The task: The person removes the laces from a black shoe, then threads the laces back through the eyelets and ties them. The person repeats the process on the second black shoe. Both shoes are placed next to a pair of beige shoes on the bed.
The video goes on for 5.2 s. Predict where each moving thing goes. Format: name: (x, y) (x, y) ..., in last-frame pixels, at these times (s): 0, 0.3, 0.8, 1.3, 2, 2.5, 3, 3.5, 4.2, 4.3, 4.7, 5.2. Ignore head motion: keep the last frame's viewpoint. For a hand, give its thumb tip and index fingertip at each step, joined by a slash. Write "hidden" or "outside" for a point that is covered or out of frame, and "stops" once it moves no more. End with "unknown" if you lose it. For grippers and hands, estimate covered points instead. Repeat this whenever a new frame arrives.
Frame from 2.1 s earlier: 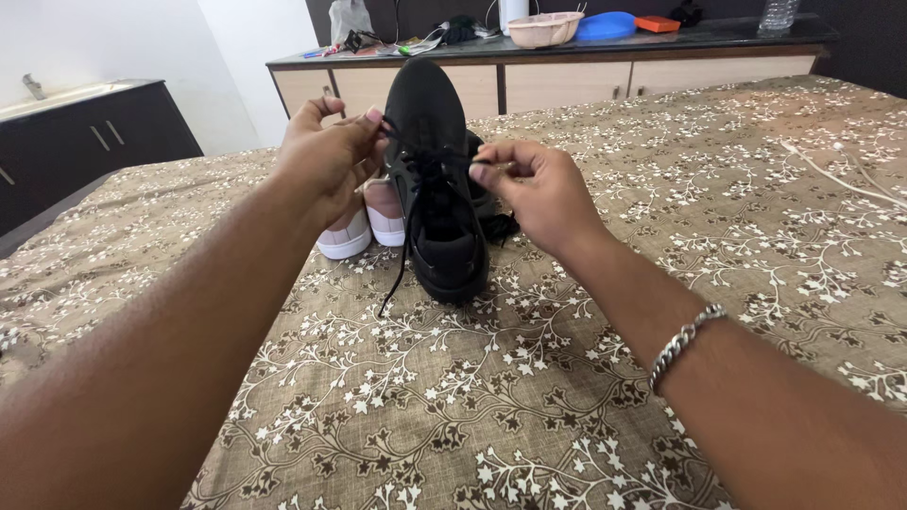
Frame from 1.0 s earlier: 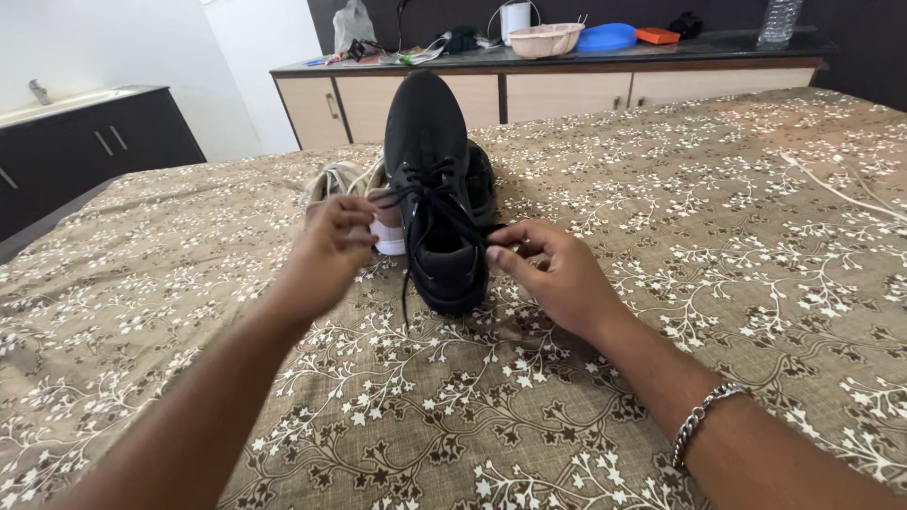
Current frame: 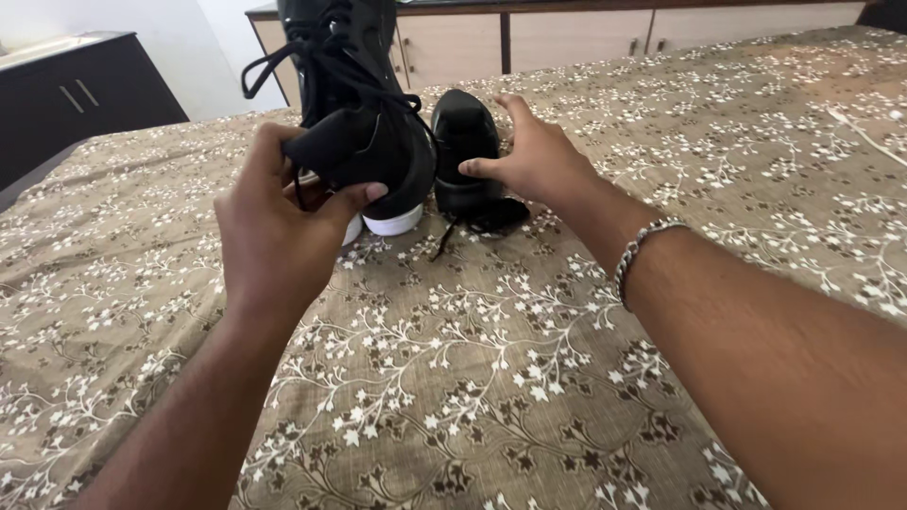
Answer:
black shoe: (354, 99) (363, 101) (381, 89) (414, 113) (406, 152) (423, 150) (443, 148) stops
black shoe: (465, 149) (469, 154) (515, 87) (531, 91) (483, 94) (408, 123) (354, 138) (369, 139) (413, 215) (414, 215) (410, 214) (401, 218)
black shoelace: (492, 217) (492, 217) (492, 217) (492, 217) (492, 217) (492, 217) (492, 217) (449, 250) (393, 290) (397, 278) (419, 251) (414, 260)
left hand: (374, 186)/(319, 156) (376, 178)/(331, 145) (394, 153)/(349, 120) (412, 165)/(385, 121) (408, 184)/(370, 135) (421, 147)/(384, 152) (317, 153)/(311, 152) (318, 161)/(313, 143) (378, 215)/(377, 186) (376, 222)/(376, 188) (344, 206)/(344, 184) (335, 290)/(318, 211)
right hand: (462, 171)/(503, 95) (458, 190)/(489, 120) (503, 118)/(550, 90) (526, 139)/(583, 108) (484, 150)/(534, 109) (425, 226)/(465, 191) (457, 233)/(511, 192) (463, 270)/(461, 247) (411, 300)/(418, 287) (421, 287)/(431, 274) (445, 248)/(444, 226) (451, 241)/(442, 230)

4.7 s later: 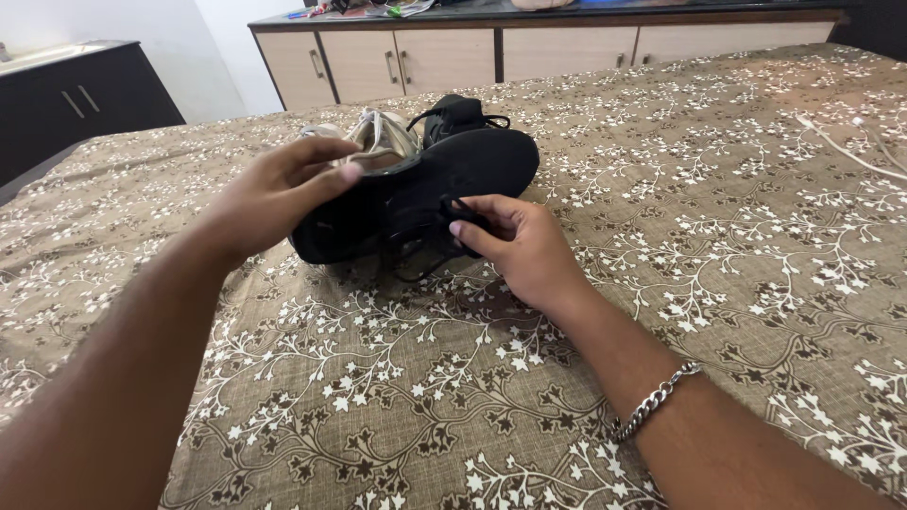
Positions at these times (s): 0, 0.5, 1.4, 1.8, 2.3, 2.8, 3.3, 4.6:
black shoelace: (442, 234) (437, 245) (450, 267) (494, 278) (497, 315) (513, 327) (677, 223) (717, 280)
left hand: (347, 184)/(346, 160) (338, 274)/(319, 189) (433, 258)/(417, 202) (408, 232)/(434, 244) (390, 229)/(408, 210) (423, 263)/(424, 253) (385, 238)/(399, 255) (405, 243)/(412, 222)
right hand: (456, 230)/(453, 206) (462, 222)/(452, 210) (463, 221)/(453, 222) (615, 146)/(591, 155) (600, 161)/(644, 151) (508, 209)/(504, 230) (786, 151)/(752, 159) (543, 198)/(564, 167)

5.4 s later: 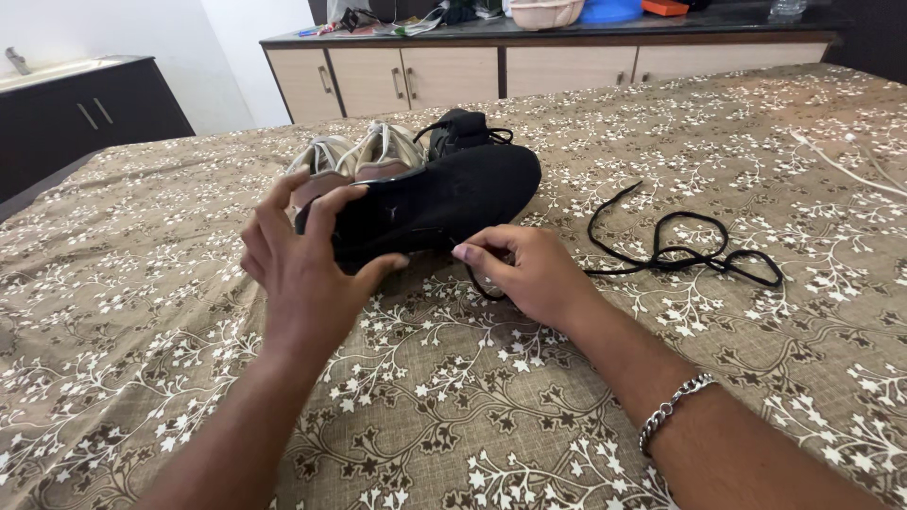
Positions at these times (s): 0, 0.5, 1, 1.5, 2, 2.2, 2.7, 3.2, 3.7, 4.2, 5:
black shoelace: (666, 256) (664, 256) (672, 255) (667, 257) (668, 257) (666, 257) (668, 257) (666, 258) (666, 254) (660, 255) (648, 256)
left hand: (401, 272)/(354, 198) (347, 257)/(311, 212) (411, 243)/(399, 187) (417, 236)/(420, 226) (415, 255)/(420, 240) (410, 262)/(419, 253) (413, 267)/(420, 262) (398, 269)/(398, 240) (354, 271)/(316, 227) (355, 274)/(312, 229) (398, 188)/(394, 137)
right hand: (461, 252)/(461, 248) (453, 265)/(457, 265) (448, 241)/(444, 236) (434, 244)/(449, 242) (441, 239)/(456, 234) (446, 240)/(442, 234) (443, 237)/(446, 235) (516, 182)/(513, 184) (479, 196)/(475, 193) (536, 168)/(528, 162) (428, 173)/(427, 169)

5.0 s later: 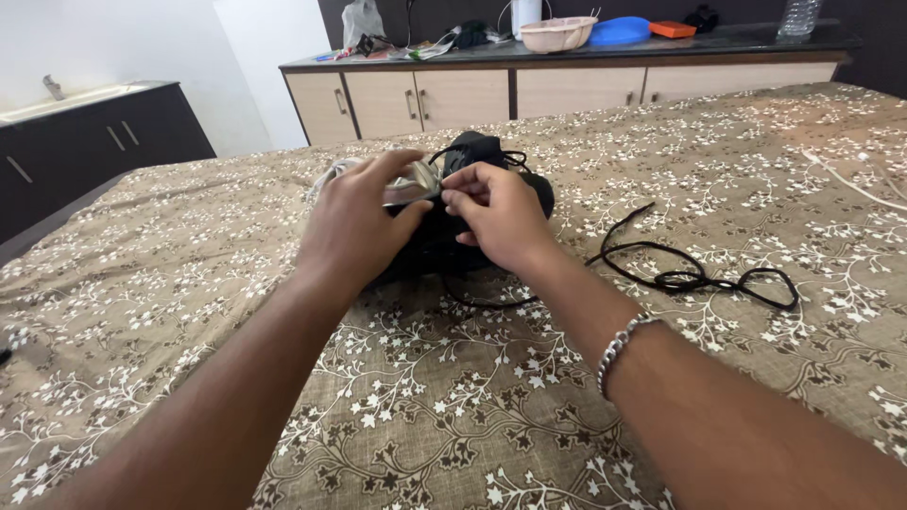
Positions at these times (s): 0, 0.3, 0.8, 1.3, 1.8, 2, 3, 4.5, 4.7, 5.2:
black shoelace: (666, 278) (670, 273) (674, 281) (671, 280) (668, 276) (662, 280) hidden (273, 341) (273, 341) (352, 328)
left hand: (422, 210)/(419, 162) (422, 188)/(412, 157) (436, 183)/(415, 169) (394, 147)/(361, 132) (266, 64)/(222, 38) (180, 43)/(167, 35) unknown
right hand: (449, 196)/(449, 191) (441, 202)/(457, 194) (441, 200)/(455, 194) (413, 237)/(440, 180) (398, 273)/(449, 180) (397, 271)/(449, 185) (458, 269)/(485, 221) (436, 281)/(458, 182) (435, 283)/(451, 172) (440, 280)/(439, 188)

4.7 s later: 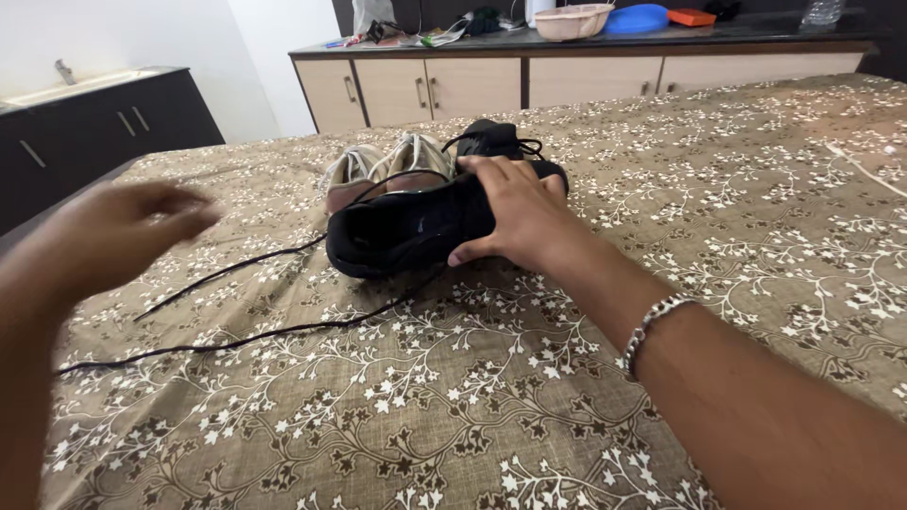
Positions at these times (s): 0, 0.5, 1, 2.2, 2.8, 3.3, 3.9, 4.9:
black shoelace: (291, 329) (367, 319) (365, 318) (304, 317) (292, 232) (323, 311) (331, 307) (285, 227)
left hand: (207, 223)/(198, 221) (441, 182)/(435, 174) (447, 198)/(432, 186) (310, 179)/(306, 184) (158, 272)/(149, 268) (412, 155)/(415, 141) (417, 175)/(415, 177) (229, 254)/(233, 250)
right hand: (449, 275)/(466, 165) (454, 272)/(454, 181) (452, 266)/(457, 184) (451, 258)/(456, 190) (447, 262)/(453, 190) (448, 271)/(457, 176) (450, 264)/(450, 181) (456, 260)/(451, 187)

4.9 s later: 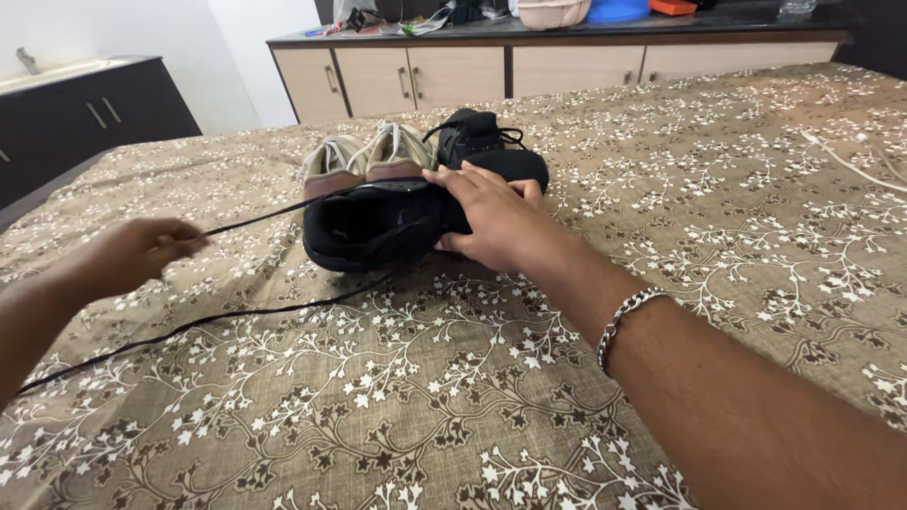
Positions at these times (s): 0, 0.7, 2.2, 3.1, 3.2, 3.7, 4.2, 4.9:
black shoe: (421, 214) (425, 222) (434, 208) stops
black shoelace: (262, 218) (240, 272) (480, 275) (489, 268) (482, 266) (582, 246) (594, 245) (598, 247)
left hand: (202, 247)/(207, 243) (172, 269)/(170, 271) (427, 258)/(436, 254) (411, 260)/(414, 251) (417, 262)/(415, 258) (416, 253)/(386, 229) (368, 261)/(342, 236) (369, 241)/(334, 222)
right hand: (439, 250)/(433, 175) (438, 269)/(435, 179) (537, 188)/(551, 183) (532, 196)/(542, 183) (488, 229)/(500, 189) (450, 266)/(448, 254) (463, 255)/(452, 257) (472, 256)/(459, 238)

